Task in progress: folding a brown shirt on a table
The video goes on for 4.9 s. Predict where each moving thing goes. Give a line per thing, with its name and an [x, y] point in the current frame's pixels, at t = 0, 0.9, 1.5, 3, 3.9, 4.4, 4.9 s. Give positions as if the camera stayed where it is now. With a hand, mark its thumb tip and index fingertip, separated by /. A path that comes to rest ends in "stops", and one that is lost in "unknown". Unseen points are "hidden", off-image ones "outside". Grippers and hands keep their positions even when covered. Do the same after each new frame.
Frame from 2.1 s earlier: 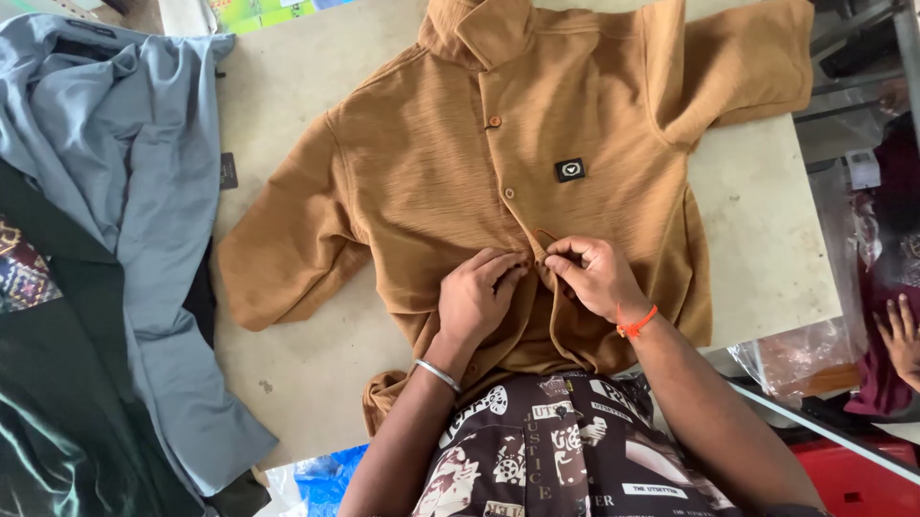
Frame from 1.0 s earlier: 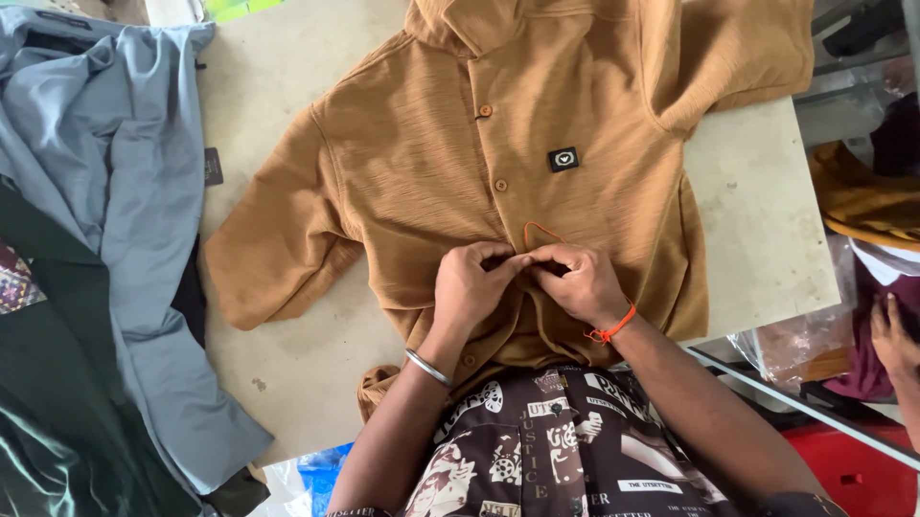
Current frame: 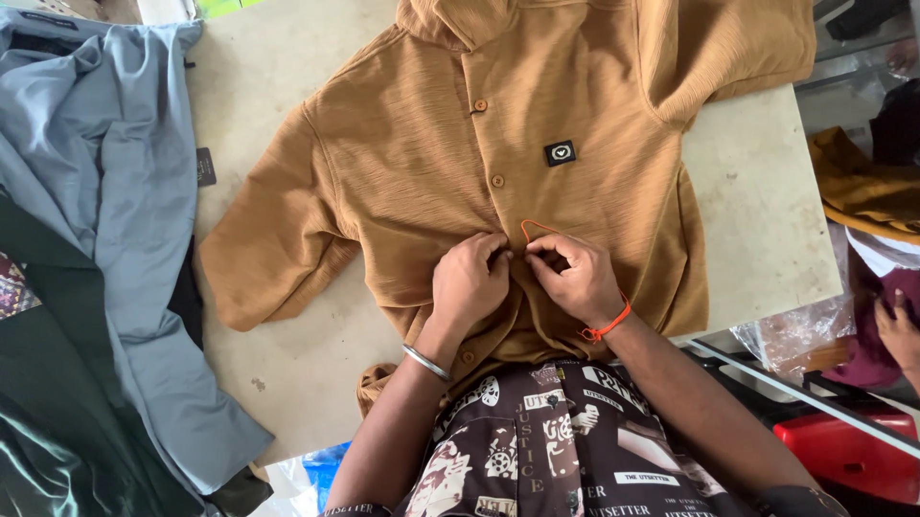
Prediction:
left hand: [506, 253]/[504, 242] [497, 256]/[509, 242] [512, 256]/[513, 240] [508, 254]/[509, 245] [514, 266]/[509, 249] stops
right hand: [530, 259]/[532, 247] [512, 263]/[533, 255] [534, 249]/[536, 249] [528, 258]/[534, 251] [528, 260]/[533, 253] [531, 254]/[531, 259] [537, 260]/[533, 252]

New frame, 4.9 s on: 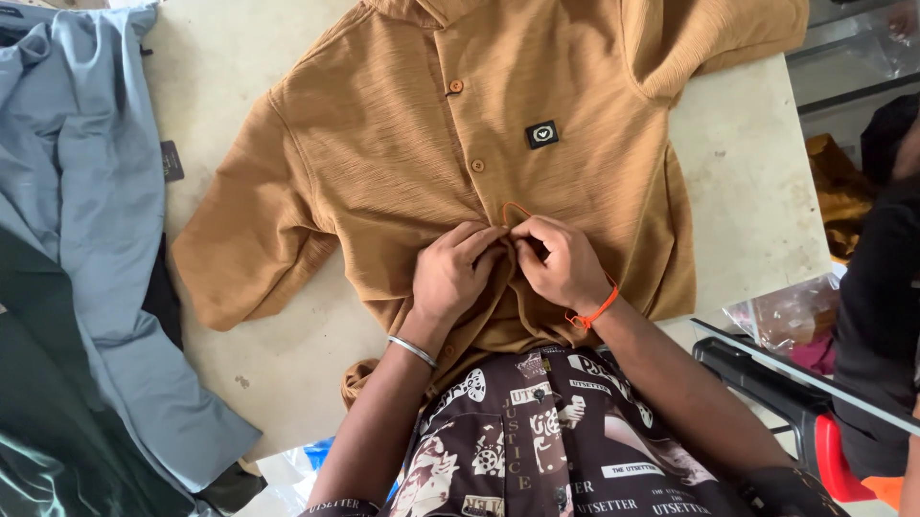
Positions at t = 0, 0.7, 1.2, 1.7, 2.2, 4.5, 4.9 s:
brown button-up shirt: [490, 203] [491, 201] [490, 199] [489, 200] [487, 199] [479, 15] [483, 19]
left hand: [500, 250]/[503, 226] [497, 237]/[492, 232] [493, 238]/[491, 231] [492, 241]/[490, 234] [490, 241]/[488, 234] [345, 12]/outside [442, 263]/[407, 202]

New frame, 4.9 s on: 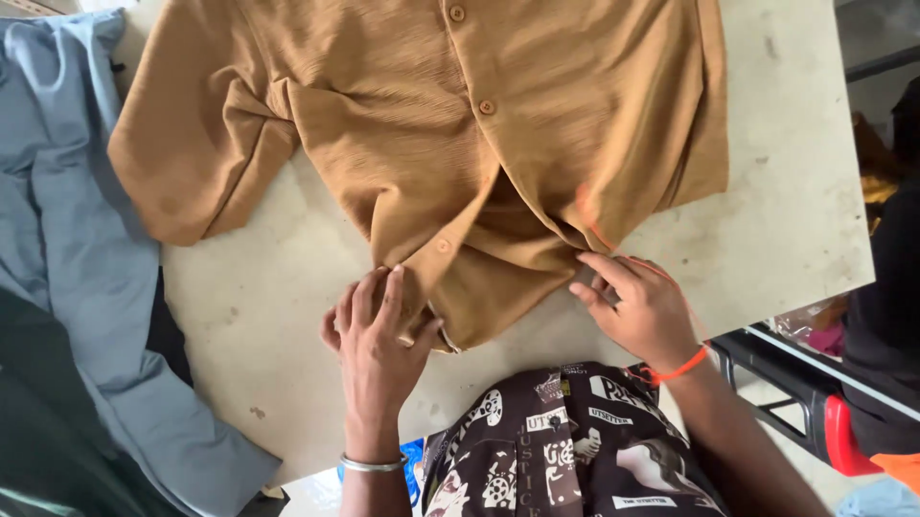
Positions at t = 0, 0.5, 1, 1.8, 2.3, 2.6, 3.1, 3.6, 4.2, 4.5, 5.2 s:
brown button-up shirt: [476, 75] [466, 117] [461, 140] [462, 127] [464, 120] [456, 117] [456, 116] [448, 132] [446, 138] [447, 134] [448, 127]
left hand: [443, 324]/[404, 268] [419, 374]/[397, 333] [469, 389]/[454, 384] [527, 278]/[557, 243] [519, 258]/[528, 243] [556, 271]/[518, 275] [552, 270]/[565, 264] [545, 334]/[566, 244] [542, 358]/[550, 308] [509, 374]/[497, 322] [493, 373]/[499, 353]
right hand: [573, 289]/[585, 259] [580, 264]/[605, 239] [590, 292]/[599, 286] [563, 292]/[566, 278] [613, 259]/[612, 253] [614, 264]/[603, 259] [614, 262]/[615, 266] [596, 353]/[616, 309] [674, 353]/[659, 339] [570, 358]/[595, 329] [538, 347]/[531, 325]

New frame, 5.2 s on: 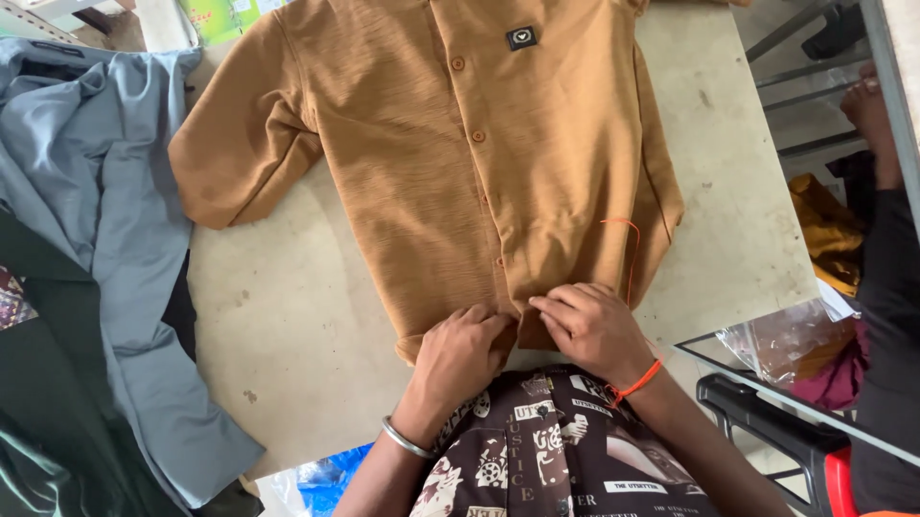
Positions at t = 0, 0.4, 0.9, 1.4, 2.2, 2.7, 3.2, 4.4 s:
brown button-up shirt: [470, 113] [469, 113] [473, 114] [464, 124] [466, 132] stops
left hand: [501, 343]/[507, 324] [494, 345]/[504, 326] [510, 342]/[508, 332] [490, 274]/[485, 246] [473, 229]/[476, 204] [469, 220]/[471, 203] [477, 220]/[480, 207] [489, 225]/[486, 211]
right hand: [543, 322]/[537, 302] [534, 333]/[525, 299] [554, 330]/[541, 312] [538, 348]/[529, 323] [482, 228]/[501, 216] [484, 227]/[504, 214] [506, 209]/[506, 205] [511, 218]/[505, 210]

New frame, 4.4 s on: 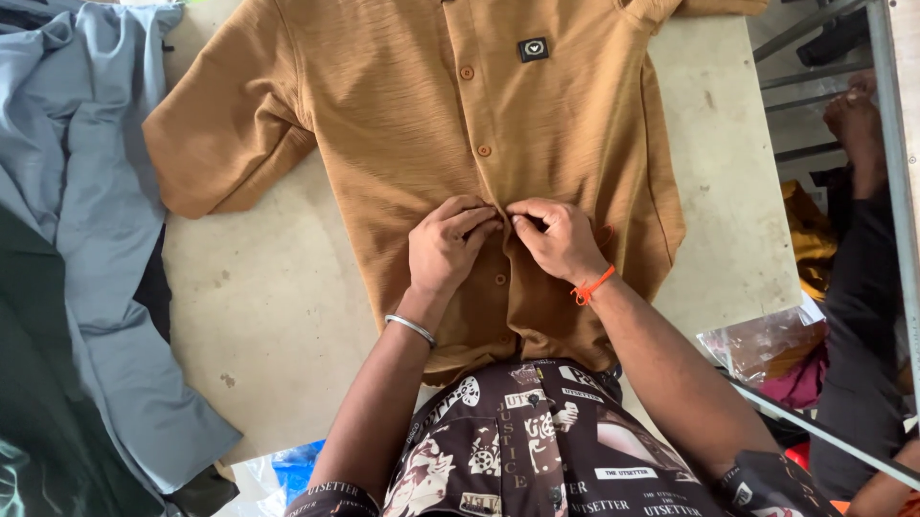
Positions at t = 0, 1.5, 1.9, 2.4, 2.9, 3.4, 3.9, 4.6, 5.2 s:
right hand: [516, 219]/[510, 211] [516, 222]/[507, 212] [497, 238]/[509, 219] [503, 230]/[511, 215] [503, 230]/[513, 221] [501, 227]/[512, 220] [508, 231]/[515, 214] stops

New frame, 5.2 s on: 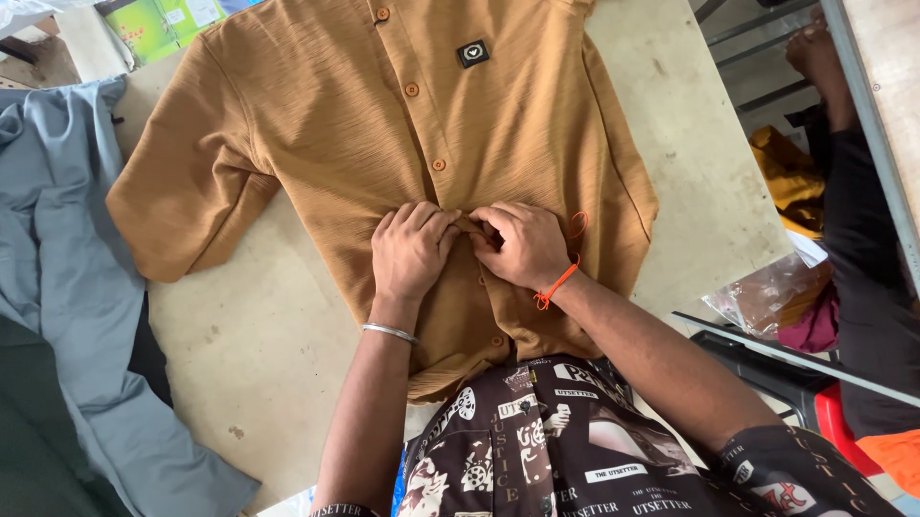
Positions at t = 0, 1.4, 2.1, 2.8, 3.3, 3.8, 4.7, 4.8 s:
left hand: [457, 228]/[456, 215] [456, 226]/[458, 219] [459, 233]/[459, 222] [460, 233]/[460, 222] [458, 240]/[451, 227] [453, 245]/[450, 243] [440, 231]/[438, 229] [440, 231]/[437, 227]
right hand: [477, 238]/[475, 220] [475, 241]/[481, 227] [482, 255]/[478, 225] [480, 255]/[480, 232] [474, 257]/[475, 241] [469, 253]/[471, 246] [489, 309]/[493, 270] [506, 306]/[504, 275]

